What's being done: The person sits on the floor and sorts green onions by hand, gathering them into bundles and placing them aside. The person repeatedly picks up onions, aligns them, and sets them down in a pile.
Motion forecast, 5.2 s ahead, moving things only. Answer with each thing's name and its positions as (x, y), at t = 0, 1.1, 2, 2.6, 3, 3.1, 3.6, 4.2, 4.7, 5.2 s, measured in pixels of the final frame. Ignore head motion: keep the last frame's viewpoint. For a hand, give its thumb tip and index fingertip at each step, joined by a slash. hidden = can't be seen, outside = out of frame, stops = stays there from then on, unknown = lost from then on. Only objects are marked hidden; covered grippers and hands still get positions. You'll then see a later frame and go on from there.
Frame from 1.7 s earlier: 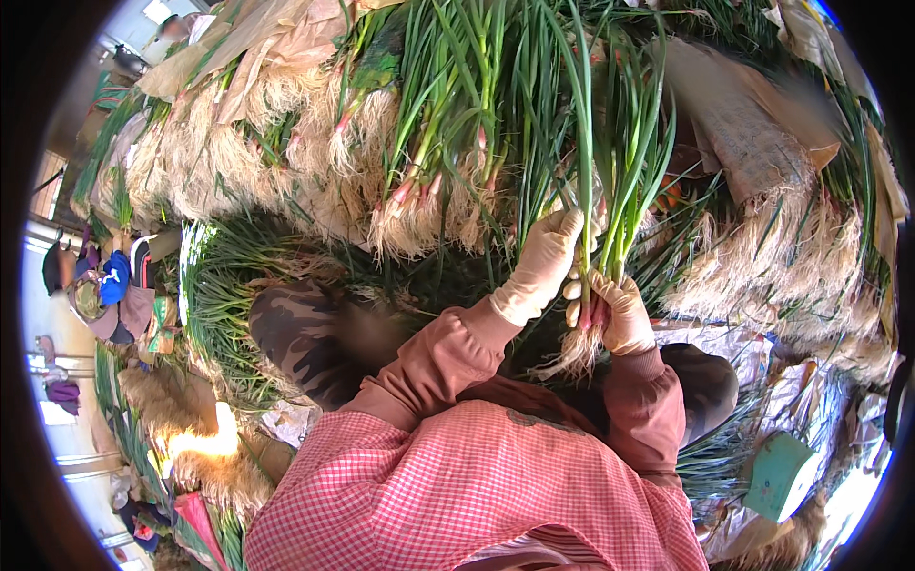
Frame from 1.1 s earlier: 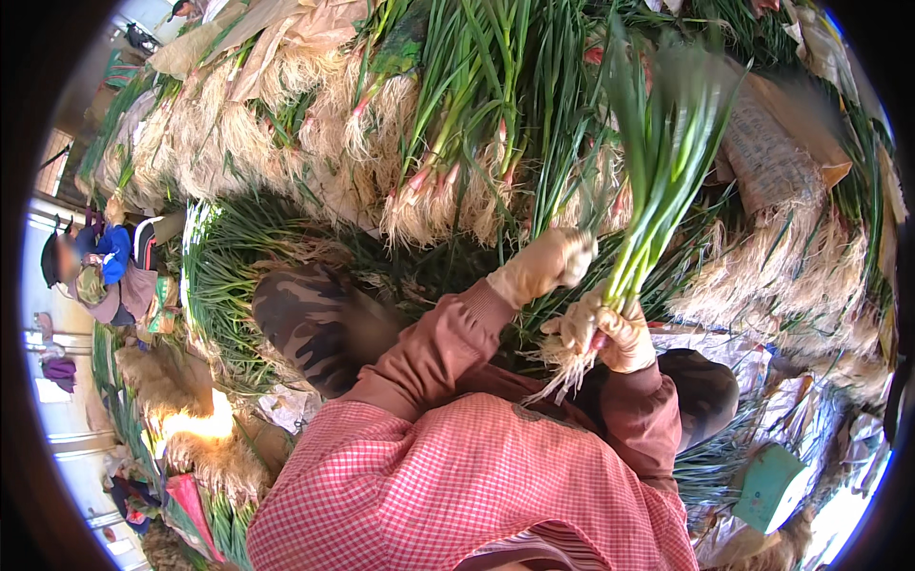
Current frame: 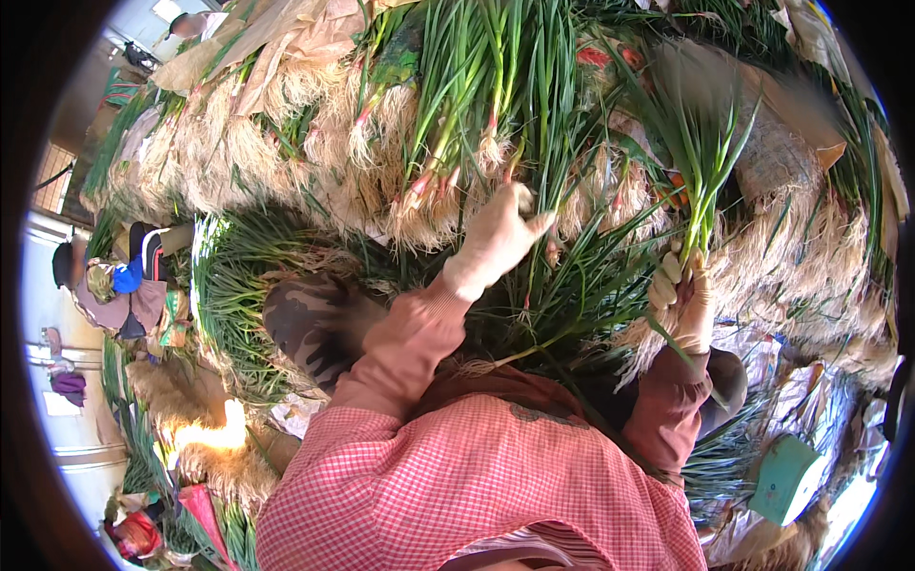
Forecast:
bunch of green onions: (701, 211) (710, 217) (618, 208) (616, 221) (652, 223) (652, 223) (664, 215) (630, 168) (681, 166) (625, 174)
left hand: (545, 209)/(526, 201) (559, 352)/(566, 331) (593, 234)/(595, 232) (575, 216)/(589, 228) (561, 260)/(548, 231) (603, 277)/(608, 252) (611, 301)/(624, 301) (506, 135)/(487, 133) (527, 210)/(517, 211) (601, 198)/(589, 202)
right hand: (701, 253)/(675, 245) (715, 258)/(681, 242) (589, 265)/(590, 258) (597, 261)/(586, 260) (661, 280)/(636, 254) (661, 277)/(638, 255) (668, 267)/(657, 245) (626, 207)/(608, 210) (667, 212)/(665, 212) (611, 229)/(603, 231)

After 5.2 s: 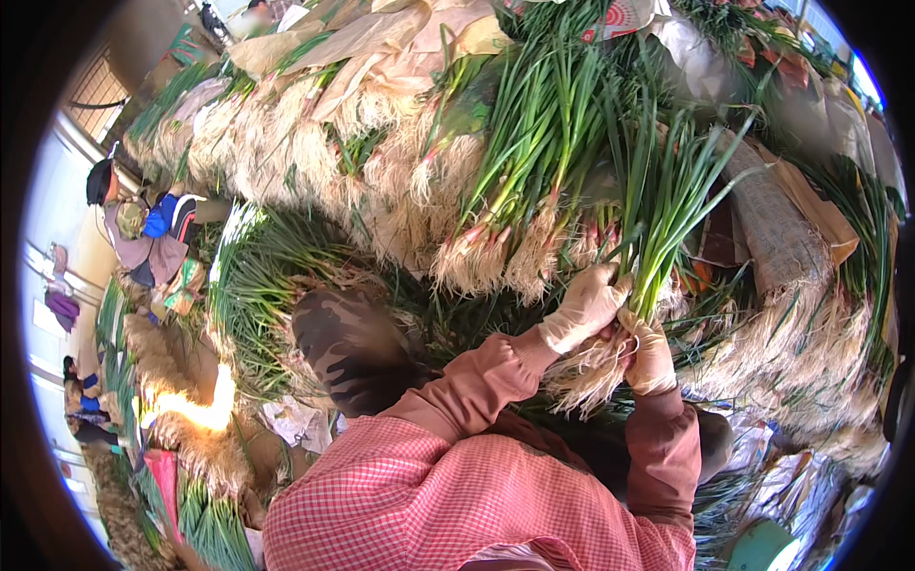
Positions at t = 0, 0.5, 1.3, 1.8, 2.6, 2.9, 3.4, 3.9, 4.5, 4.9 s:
bunch of green onions: (655, 257) (660, 276) (645, 263) (630, 277) (678, 282) (675, 273) (678, 256) (672, 271) (653, 285) (705, 286)
single green onion: hidden hidden (595, 204) (606, 227) hidden hidden hidden hidden hidden hidden
single green onion: hidden hidden hidden hidden hidden hidden (510, 183) (535, 174) hidden hidden
left hand: (630, 276)/(618, 278) (601, 266)/(594, 283) (603, 272)/(591, 265) (594, 265)/(605, 276) (582, 329)/(573, 330) (620, 347)/(651, 346) (504, 213)/(497, 204) (544, 200)/(553, 191) (603, 316)/(598, 306) (564, 366)/(552, 363)
right hand: (634, 306)/(627, 306) (638, 326)/(637, 310) (625, 305)/(608, 305) (615, 328)/(604, 323) (688, 349)/(671, 349) (670, 316)/(662, 318) (656, 301)/(648, 303) (647, 320)/(638, 309) (623, 333)/(618, 325) (695, 349)/(678, 327)

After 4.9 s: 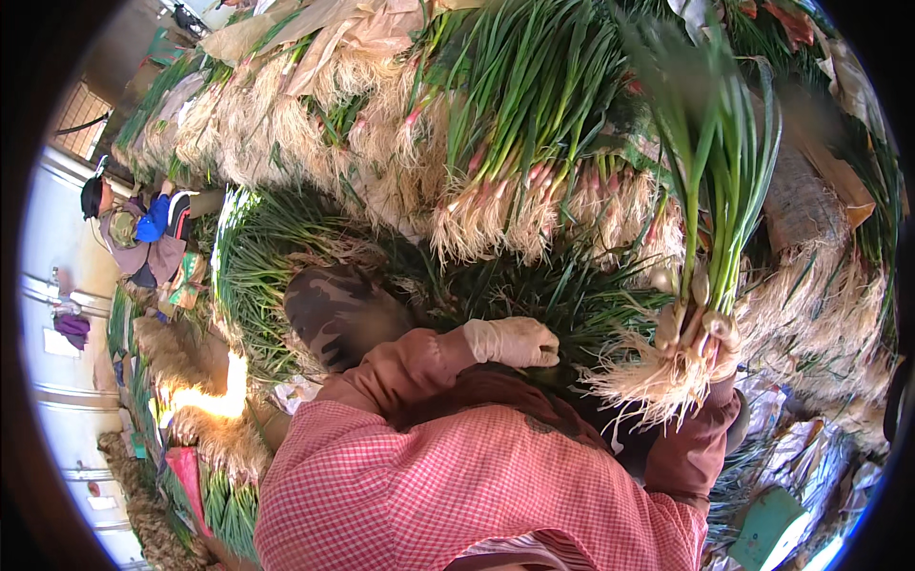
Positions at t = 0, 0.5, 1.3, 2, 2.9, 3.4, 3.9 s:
bunch of green onions: (719, 243) (689, 230) (680, 242) (661, 257) (663, 247) (669, 240) (688, 227)
single green onion: hidden hidden (383, 23) (604, 213) hidden hidden hidden
single green onion: hidden hidden hidden hidden (603, 193) (633, 226) (375, 101)
left hand: (570, 329)/(558, 326) (392, 82)/(402, 85) (379, 39)/(389, 35) (604, 242)/(605, 249) (609, 247)/(610, 224) (606, 260)/(603, 253) (360, 135)/(371, 136)
right hand: (710, 312)/(691, 287) (681, 282)/(656, 256) (653, 295)/(640, 275) (646, 301)/(625, 285) (642, 306)/(626, 289) (655, 298)/(630, 281) (674, 280)/(665, 260)

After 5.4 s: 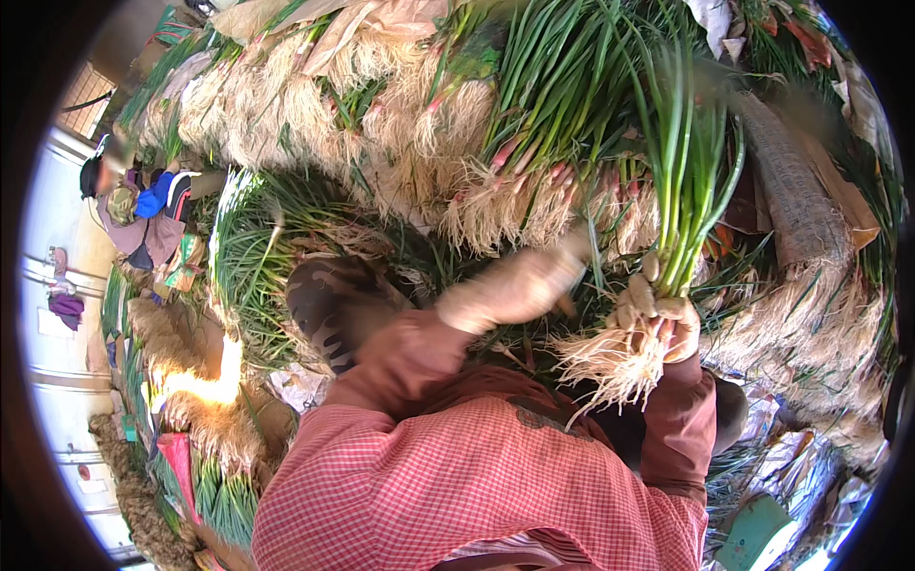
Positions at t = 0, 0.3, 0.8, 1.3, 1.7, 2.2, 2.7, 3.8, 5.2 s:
bunch of green onions: (681, 236) (725, 253) (699, 243) (656, 250) (658, 243) (732, 264) (678, 246) (665, 256) (708, 280)
single green onion: hidden hidden (453, 45) (617, 228) hidden hidden hidden hidden hidden
left hand: (570, 268)/(585, 253) (533, 186)/(523, 185) (452, 55)/(460, 56) (609, 268)/(605, 257) (631, 244)/(623, 253) (615, 302)/(589, 289) (583, 171)/(576, 173) (574, 202)/(570, 208) (642, 350)/(626, 361)
right hand: (675, 306)/(648, 263) (704, 325)/(689, 280) (685, 303)/(665, 266) (628, 308)/(617, 290) (650, 299)/(626, 305) (709, 338)/(700, 290) (666, 303)/(640, 263) (651, 314)/(639, 284) (719, 349)/(694, 343)

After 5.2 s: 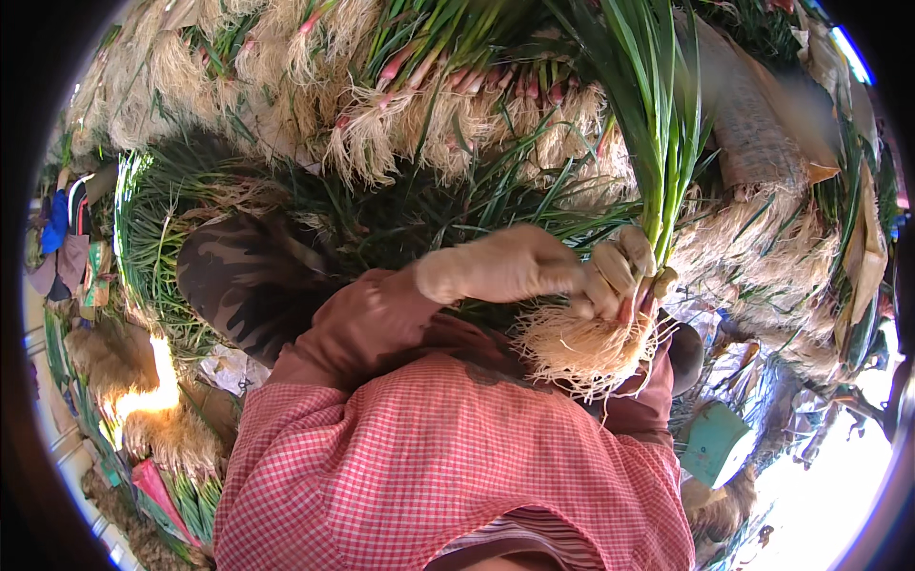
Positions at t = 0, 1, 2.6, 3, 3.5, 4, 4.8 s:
bunch of green onions: (661, 200) (616, 133) (649, 153) (679, 182) (693, 182) (648, 159) (604, 191)
single green onion: hidden hidden hidden hidden hidden outside (545, 133)
left hand: (586, 285)/(563, 292) (433, 29)/(416, 18) (394, 105)/(376, 85) (246, 28)/(271, 24) (437, 129)/(423, 120) (403, 13)/(401, 7) (516, 178)/(510, 188)
right hand: (678, 281)/(648, 273) (592, 192)/(575, 175) (627, 218)/(591, 162) (648, 257)/(629, 197) (663, 269)/(651, 219) (628, 233)/(600, 184) (581, 261)/(566, 216)

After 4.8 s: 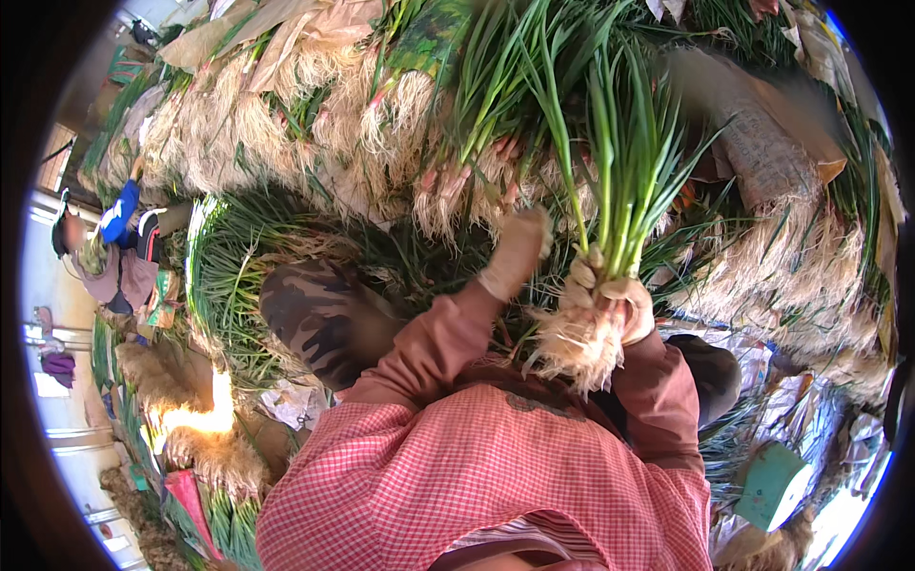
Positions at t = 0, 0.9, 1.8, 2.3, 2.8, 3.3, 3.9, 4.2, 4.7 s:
bunch of green onions: (622, 228) (614, 220) (630, 241) (631, 216) (609, 216) (622, 221) (660, 229) (672, 230) (659, 244)
left hand: (557, 230)/(553, 239) (564, 211)/(556, 211) (527, 218)/(519, 228) (569, 190)/(580, 193) (575, 205)/(588, 235) (228, 248)/(210, 255) (423, 94)/(420, 82) (533, 270)/(537, 261) (602, 272)/(583, 274)
right hand: (609, 290)/(593, 254) (608, 280)/(581, 249) (620, 309)/(609, 286) (630, 308)/(624, 288) (627, 293)/(604, 277) (607, 293)/(587, 274) (656, 285)/(644, 279) (660, 326)/(655, 299) (647, 317)/(638, 307)

